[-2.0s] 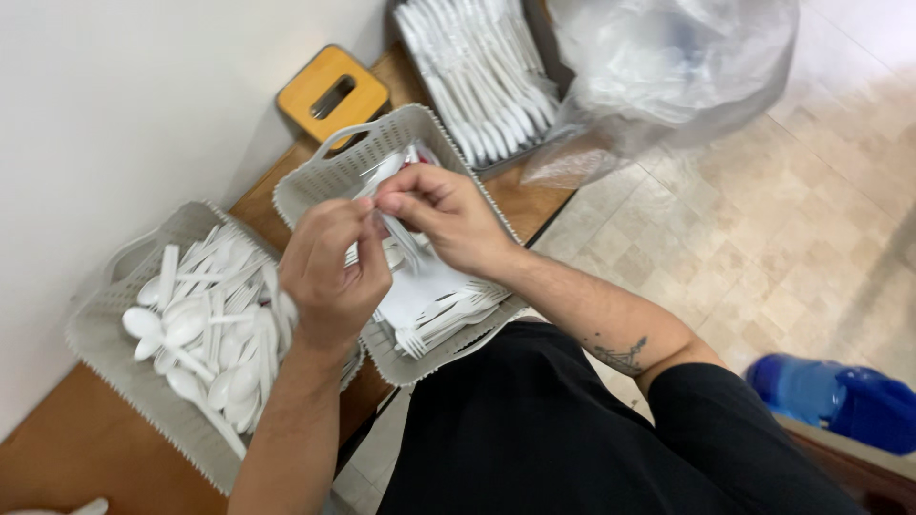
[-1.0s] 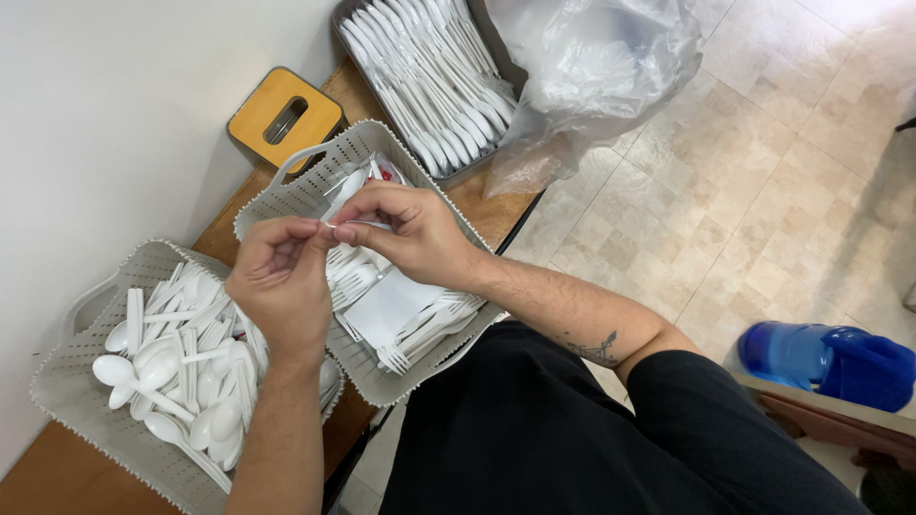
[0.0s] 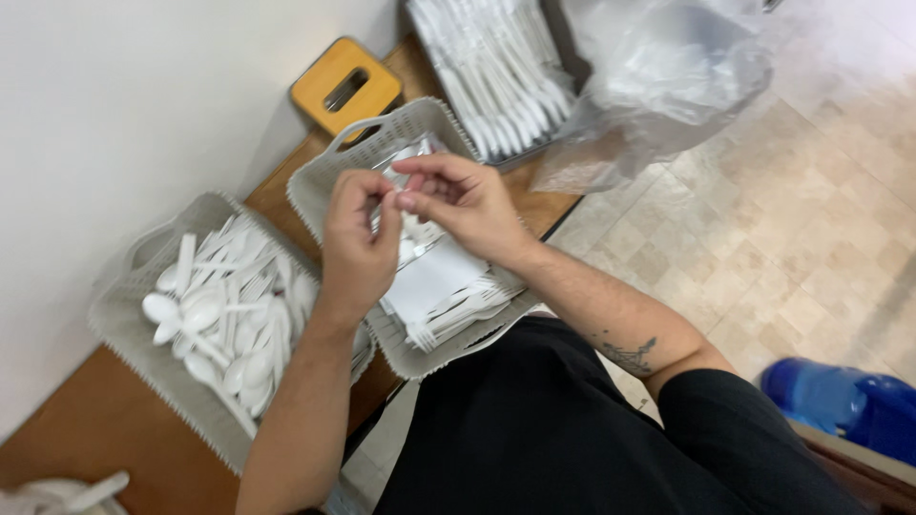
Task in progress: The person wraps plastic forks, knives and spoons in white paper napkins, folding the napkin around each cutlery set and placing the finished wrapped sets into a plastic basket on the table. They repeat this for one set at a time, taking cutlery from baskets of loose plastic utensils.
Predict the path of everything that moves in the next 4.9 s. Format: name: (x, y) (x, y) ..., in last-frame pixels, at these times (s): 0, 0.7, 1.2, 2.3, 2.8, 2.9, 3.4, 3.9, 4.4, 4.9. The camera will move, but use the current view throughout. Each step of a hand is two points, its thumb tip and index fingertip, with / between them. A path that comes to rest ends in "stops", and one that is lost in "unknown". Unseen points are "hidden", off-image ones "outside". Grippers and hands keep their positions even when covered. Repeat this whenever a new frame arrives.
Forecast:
cutlery set in clear plastic sleeve: (411, 215) (417, 210) (408, 225) (404, 218) (428, 249) (445, 225) (526, 41) (536, 26) (516, 43) hidden
left hand: (394, 196)/(390, 194) (405, 188)/(406, 179) (394, 198)/(394, 193) (392, 194)/(386, 196) (356, 178)/(351, 179) (340, 176)/(339, 151) (440, 289)/(444, 257) (443, 302)/(448, 266) (439, 300)/(442, 267) (437, 300)/(440, 266)
right hand: (406, 200)/(397, 170) (421, 194)/(415, 188) (403, 207)/(400, 193) (402, 211)/(411, 207) (406, 224)/(389, 197) (419, 194)/(398, 166) (529, 79)/(525, 68) (555, 22)/(555, 5) (511, 16)/(524, 10) (507, 38)/outside

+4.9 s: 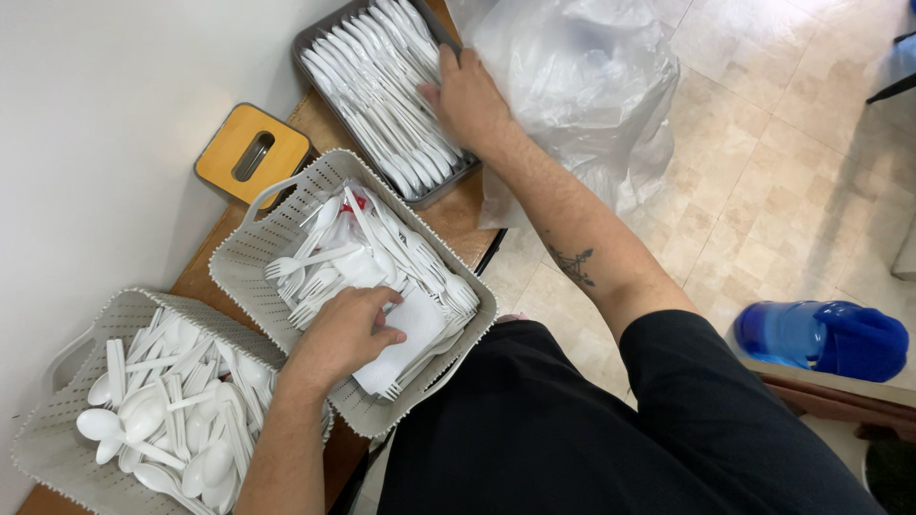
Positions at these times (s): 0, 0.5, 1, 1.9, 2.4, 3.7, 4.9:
white plastic spoon and fork pair: hidden hidden (330, 220) (353, 233) (338, 212) (353, 215) (357, 173)
white paper napkin: (408, 332) (408, 332) (408, 332) (408, 332) (408, 332) (408, 332) (436, 304)
left hand: (400, 338)/(395, 304) (409, 336)/(404, 299) (387, 269)/(383, 250) (341, 246)/(331, 237) (329, 229)/(342, 219) (336, 221)/(327, 194) (428, 319)/(415, 296)
right hand: (409, 71)/(434, 19) (433, 80)/(437, 82) (409, 115)/(409, 75) (394, 251)/(381, 245) (357, 227)/(347, 201) (355, 196)/(357, 230) (351, 167)/(371, 194)

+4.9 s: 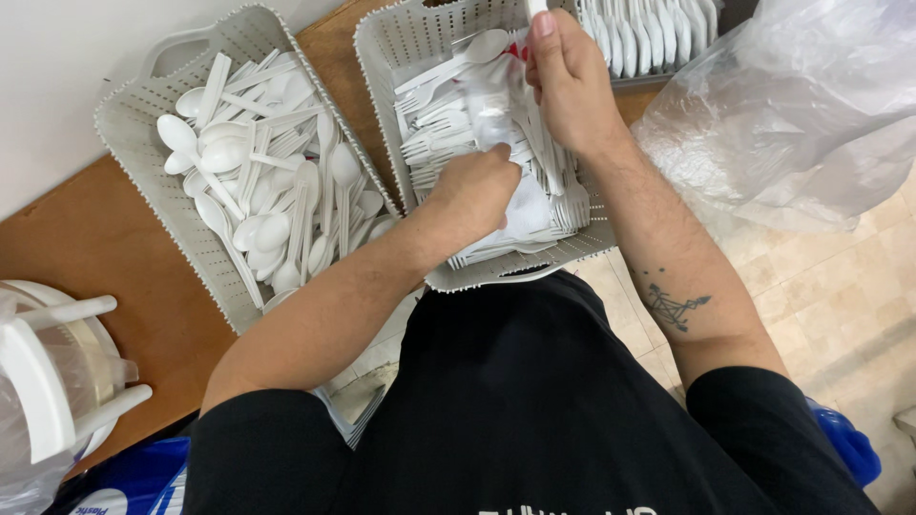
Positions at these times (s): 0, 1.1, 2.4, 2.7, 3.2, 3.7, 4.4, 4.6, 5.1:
white plastic spoon and fork pair: (538, 21) (552, 24) (552, 18) (556, 16) (561, 12) (537, 18) (503, 69) (503, 67) (528, 33)
white paper napkin: (518, 210) (479, 49) (493, 57) (482, 56) (483, 56) (483, 54) (438, 28) (436, 27) (469, 45)
left hand: (497, 220)/(500, 191) (491, 74)/(484, 44) (504, 93)/(491, 33) (509, 97)/(488, 32) (504, 94)/(488, 30) (480, 70)/(472, 14) (442, 15)/outside (426, 6)/outside (472, 53)/(471, 4)
right hand: (542, 9)/(534, 56) (497, 63)/(531, 44) (494, 59)/(537, 47) (502, 64)/(535, 45) (503, 58)/(534, 38) (505, 61)/(525, 43) (483, 78)/(517, 100) (486, 76)/(511, 93) (499, 51)/(505, 43)

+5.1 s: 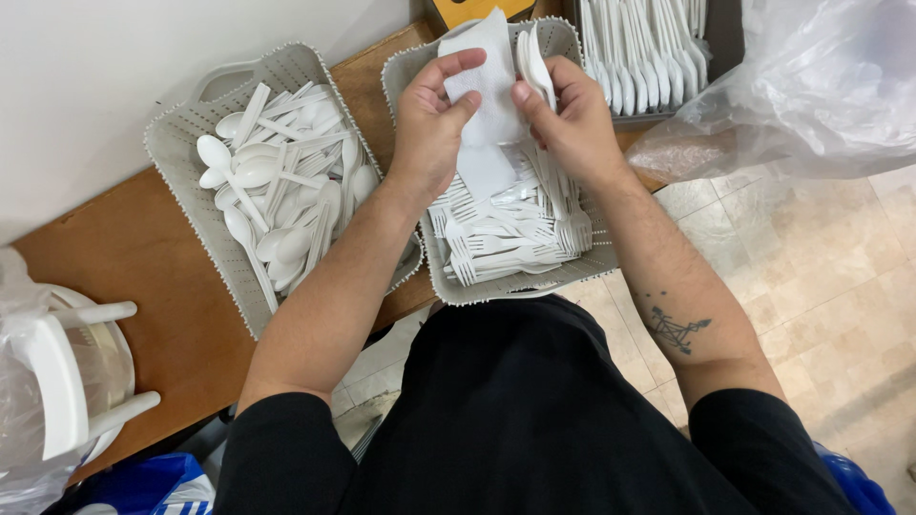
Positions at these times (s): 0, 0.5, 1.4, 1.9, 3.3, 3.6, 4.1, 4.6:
white plastic spoon and fork pair: (537, 74) (533, 74) (524, 86) (542, 69) (569, 52) stops
white paper napkin: (484, 82) (497, 96) (487, 90) (511, 115) (506, 89) (512, 90) (515, 98) (517, 98)
white paper napkin: hidden hidden (444, 34) (439, 44) (437, 72) stops
left hand: (485, 90)/(486, 48) (496, 87)/(495, 66) (495, 112)/(483, 27) (497, 98)/(513, 70) (491, 77)/(492, 66) (522, 110)/(516, 86) (519, 123)/(521, 96) (516, 119)/(526, 93)
right hand: (510, 89)/(515, 82) (510, 106)/(512, 102) (511, 113)/(504, 98) (519, 99)/(512, 85) (519, 101)/(536, 30) (523, 92)/(546, 21) stops

